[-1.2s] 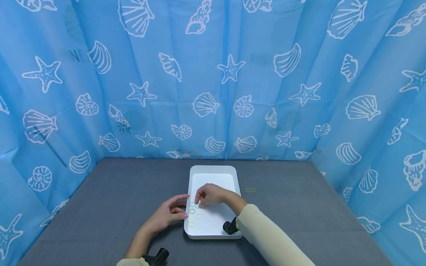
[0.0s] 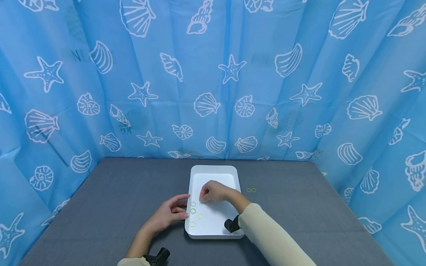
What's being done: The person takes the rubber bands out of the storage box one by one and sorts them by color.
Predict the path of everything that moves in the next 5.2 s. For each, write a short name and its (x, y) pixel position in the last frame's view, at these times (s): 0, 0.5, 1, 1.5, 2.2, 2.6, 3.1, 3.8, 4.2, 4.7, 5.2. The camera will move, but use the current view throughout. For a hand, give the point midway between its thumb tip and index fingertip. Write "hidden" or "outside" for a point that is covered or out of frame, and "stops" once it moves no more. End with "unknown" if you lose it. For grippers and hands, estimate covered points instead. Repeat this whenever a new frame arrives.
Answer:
blue-green rubber band: (200, 202) (207, 192) (222, 183) (234, 180) (245, 183) (249, 185) stops
right hand: (206, 200) (212, 190) (226, 181) (239, 178) (250, 181) (254, 183) (258, 185) (257, 184) (257, 180) (247, 169) (231, 169)

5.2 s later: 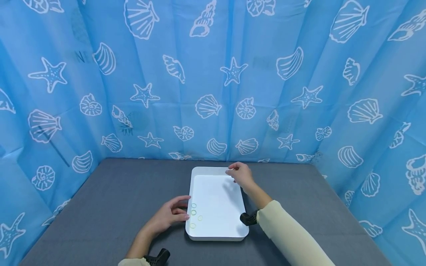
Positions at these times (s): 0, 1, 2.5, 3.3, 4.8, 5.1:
blue-green rubber band: (194, 205) (194, 205) (194, 205) (195, 208) (214, 189) (224, 184)
right hand: (232, 170) (207, 188) (199, 205) (200, 207) (219, 187) (228, 182)

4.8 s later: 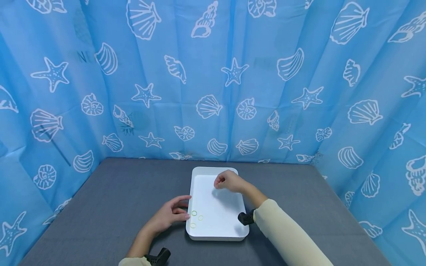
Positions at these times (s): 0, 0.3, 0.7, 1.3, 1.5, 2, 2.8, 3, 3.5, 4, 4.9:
blue-green rubber band: (215, 189) (224, 184) (235, 183) (247, 185) (250, 186) (256, 188) stops
right hand: (220, 187) (229, 182) (240, 180) (252, 184) (255, 186) (261, 186) (263, 187) (263, 186) (259, 181) (247, 171) (219, 182)

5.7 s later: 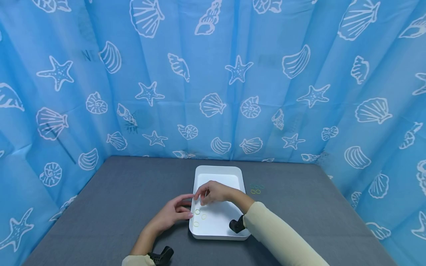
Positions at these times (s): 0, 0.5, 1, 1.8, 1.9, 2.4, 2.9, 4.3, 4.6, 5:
green rubber band: (198, 211) (198, 211) (198, 211) (198, 211) (198, 212) (199, 213) (199, 211) (228, 187) (236, 183) (247, 185)
right hand: (202, 202) (202, 210) (203, 211) (202, 212) (202, 212) (204, 211) (204, 208) (233, 184) (241, 180) (252, 182)

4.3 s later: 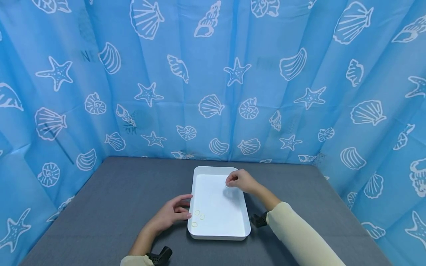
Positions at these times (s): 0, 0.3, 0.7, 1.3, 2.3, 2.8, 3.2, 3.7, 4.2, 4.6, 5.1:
green rubber band: (226, 187) (235, 183) (245, 186) (256, 189) (264, 188) stops
right hand: (231, 185) (240, 181) (250, 183) (261, 187) (269, 188) (270, 187) (270, 187) (270, 185) (259, 177) (246, 173) (232, 173)

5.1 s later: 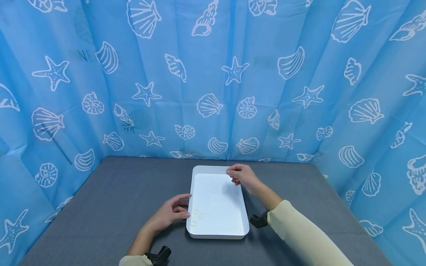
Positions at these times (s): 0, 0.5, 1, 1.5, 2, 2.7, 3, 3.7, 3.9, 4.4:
yellow rubber band: (196, 211) (196, 211) (196, 211) (196, 211) (196, 211) (196, 211) (197, 212) (198, 212) (199, 210) (206, 199)
right hand: (231, 172) (218, 179) (207, 190) (201, 199) (199, 208) (199, 212) (201, 212) (203, 209) (204, 208) (212, 197)

